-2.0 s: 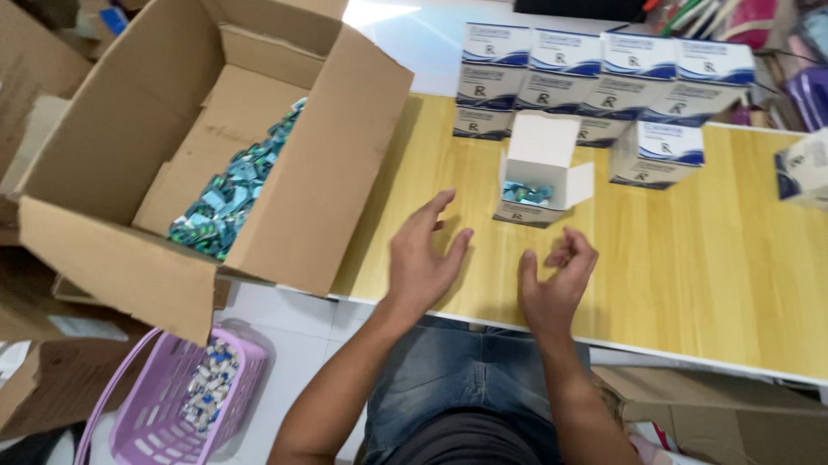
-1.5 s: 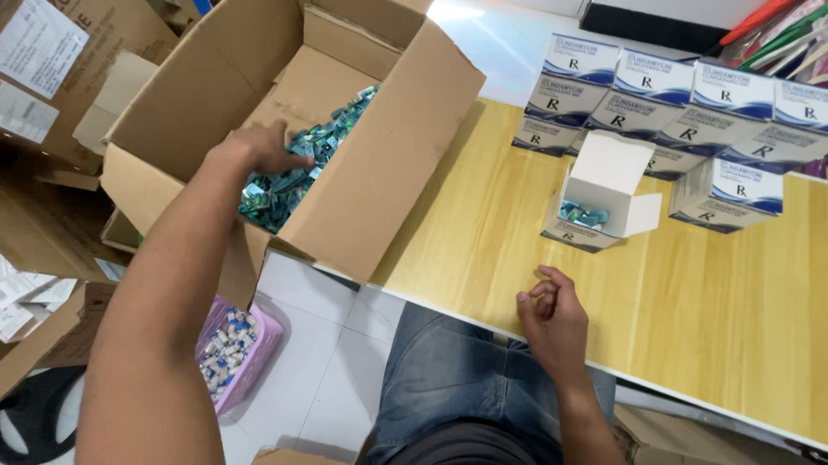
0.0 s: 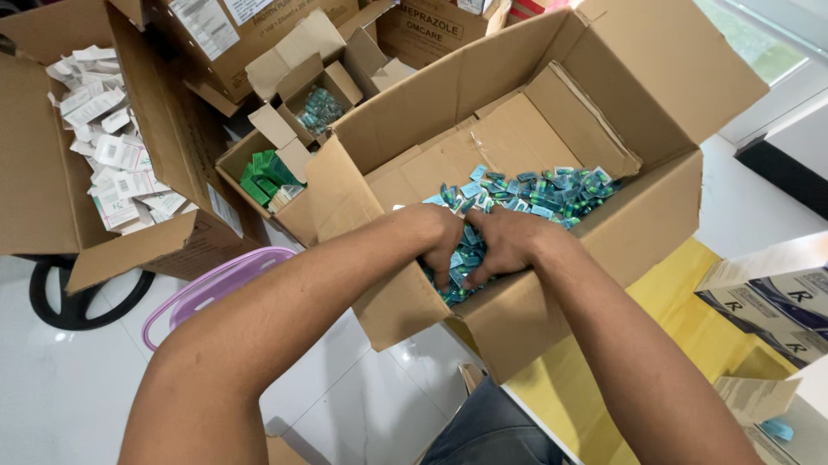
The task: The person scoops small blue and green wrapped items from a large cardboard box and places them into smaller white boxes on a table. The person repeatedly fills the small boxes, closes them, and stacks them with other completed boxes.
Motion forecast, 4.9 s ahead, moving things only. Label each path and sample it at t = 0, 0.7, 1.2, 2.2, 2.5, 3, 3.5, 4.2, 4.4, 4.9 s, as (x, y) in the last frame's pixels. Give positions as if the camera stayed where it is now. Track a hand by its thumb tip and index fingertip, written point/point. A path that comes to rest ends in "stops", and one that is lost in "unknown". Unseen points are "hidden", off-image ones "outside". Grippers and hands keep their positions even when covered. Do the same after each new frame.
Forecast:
handful of blue-green wrapped items: (466, 256) (474, 247) (451, 212) (777, 389) outside outside outside outside stops
left hand: (435, 291)/(430, 260) (450, 261)/(470, 239) (442, 239)/(436, 211) (704, 380)/(720, 353) (683, 455)/(700, 442) outside/(753, 451) outside/(747, 440) outside outside outside
right hand: (476, 286)/(472, 224) (491, 273)/(485, 239) (466, 233)/(461, 195) (757, 410)/(795, 388) outside/(738, 453) outside/(789, 452) outside outside outside outside

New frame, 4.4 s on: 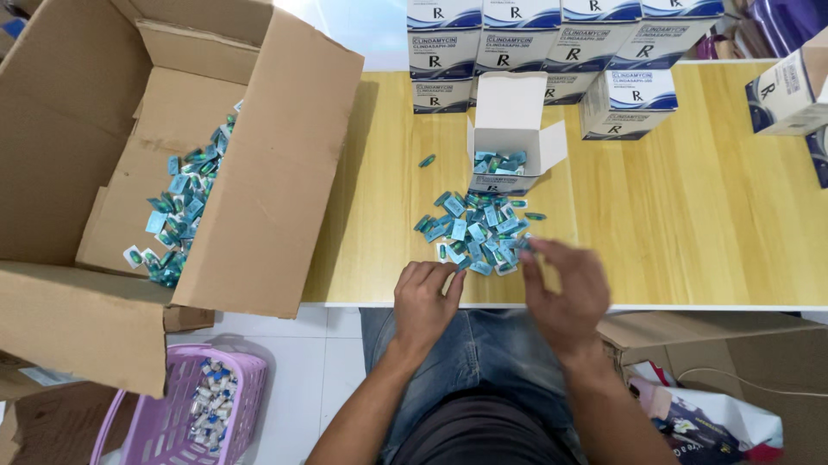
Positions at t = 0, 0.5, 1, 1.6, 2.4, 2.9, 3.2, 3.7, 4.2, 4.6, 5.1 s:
blue-green wrapped item: hidden hidden (521, 245) (532, 181) hidden hidden hidden hidden hidden hidden hidden
blue-green wrapped item: hidden hidden hidden hidden hidden hidden (519, 267) (558, 175) hidden hidden hidden
blue-green wrapped item: hidden hidden hidden hidden hidden hidden hidden hidden (540, 234) (561, 244) hidden
left hand: (461, 272)/(455, 269) (469, 259)/(464, 254) (491, 254)/(480, 235) (492, 276)/(489, 269) (493, 264)/(487, 239) (490, 264)/(483, 242) (524, 187)/(509, 163) (509, 273)/(498, 247) (512, 233)/(507, 223) (524, 224)/(522, 208) (474, 270)/(462, 244)
right hand: (523, 252)/(535, 244) (523, 228)/(529, 212) (527, 250)/(528, 234) (535, 186)/(544, 178) (563, 178)/(576, 167) (506, 276)/(515, 251) (515, 276)/(522, 261) (548, 184)/(563, 171) (536, 239)/(546, 226) (554, 249)/(567, 238) (503, 239)/(512, 210)

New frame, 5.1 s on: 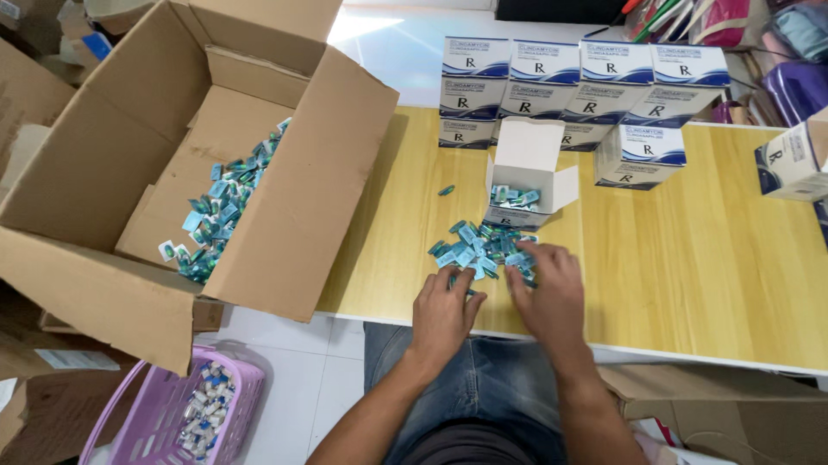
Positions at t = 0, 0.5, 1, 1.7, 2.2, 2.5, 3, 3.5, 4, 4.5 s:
left hand: (481, 295)/(471, 270) (547, 214)/(540, 197) (488, 296)/(472, 272) (527, 227)/(526, 217) (508, 320)/(497, 290) (494, 310)/(491, 301) (539, 221)/(537, 202) (513, 320)/(514, 307) (525, 256)/(529, 246) (503, 303)/(500, 286)
right hand: (510, 268)/(520, 242) (523, 289)/(529, 272) (528, 215)/(541, 184) (525, 294)/(524, 281) (556, 244)/(559, 233) (538, 210)/(538, 199) (531, 313)/(531, 301) (545, 224)/(555, 196) (528, 289)/(525, 275) (559, 244)/(561, 230)

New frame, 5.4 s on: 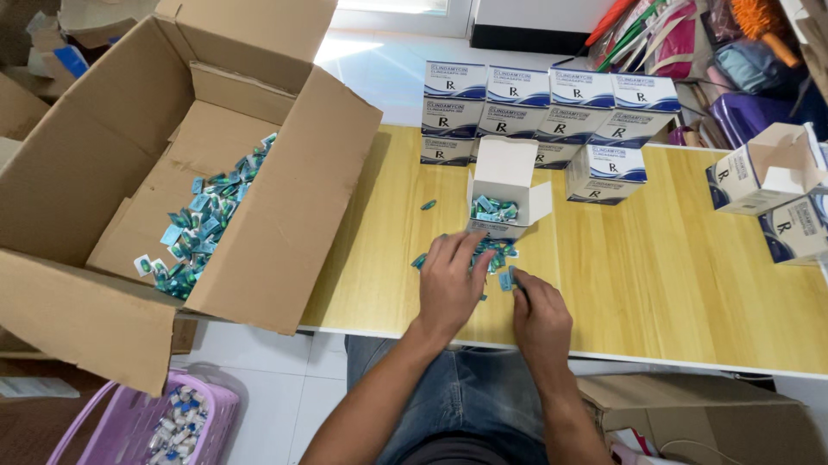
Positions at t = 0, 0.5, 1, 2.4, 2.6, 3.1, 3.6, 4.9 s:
left hand: (491, 252)/(482, 232) (482, 308)/(479, 300) (505, 230)/(497, 206) (500, 224)/(494, 204) (482, 268)/(469, 247) (451, 276)/(448, 264) (516, 224)/(507, 201) (460, 244)/(442, 215)
right hand: (517, 289)/(517, 273) (512, 213)/(523, 190) (511, 295)/(511, 280) (506, 310)/(510, 300) (514, 294)/(522, 284) (497, 255)/(508, 235) (499, 304)/(500, 288) (521, 279)/(515, 263)

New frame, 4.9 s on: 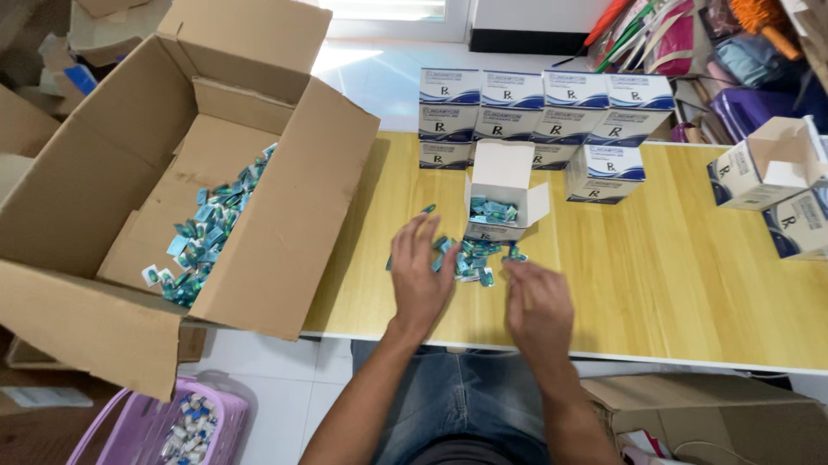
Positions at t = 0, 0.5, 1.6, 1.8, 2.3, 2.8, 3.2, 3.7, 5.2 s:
blue-green wrapped item: hidden hidden hidden (480, 293) (522, 228) hidden hidden hidden hidden
blue-green wrapped item: hidden hidden hidden hidden (442, 288) (482, 226) hidden hidden hidden
left hand: (453, 246)/(434, 218) (417, 259)/(419, 250) (455, 287)/(451, 275) (479, 237)/(474, 221) (448, 307)/(439, 281) (476, 239)/(473, 225) (450, 273)/(429, 242) (447, 300)/(438, 274) (456, 278)/(457, 268)
right hand: (514, 279)/(508, 264) (482, 289)/(480, 267) (482, 281)/(485, 267) (482, 302)/(481, 283) (520, 237)/(529, 223) (475, 297)/(476, 281) (470, 306)/(471, 297) (477, 295)/(474, 281) (508, 231)/(515, 217)

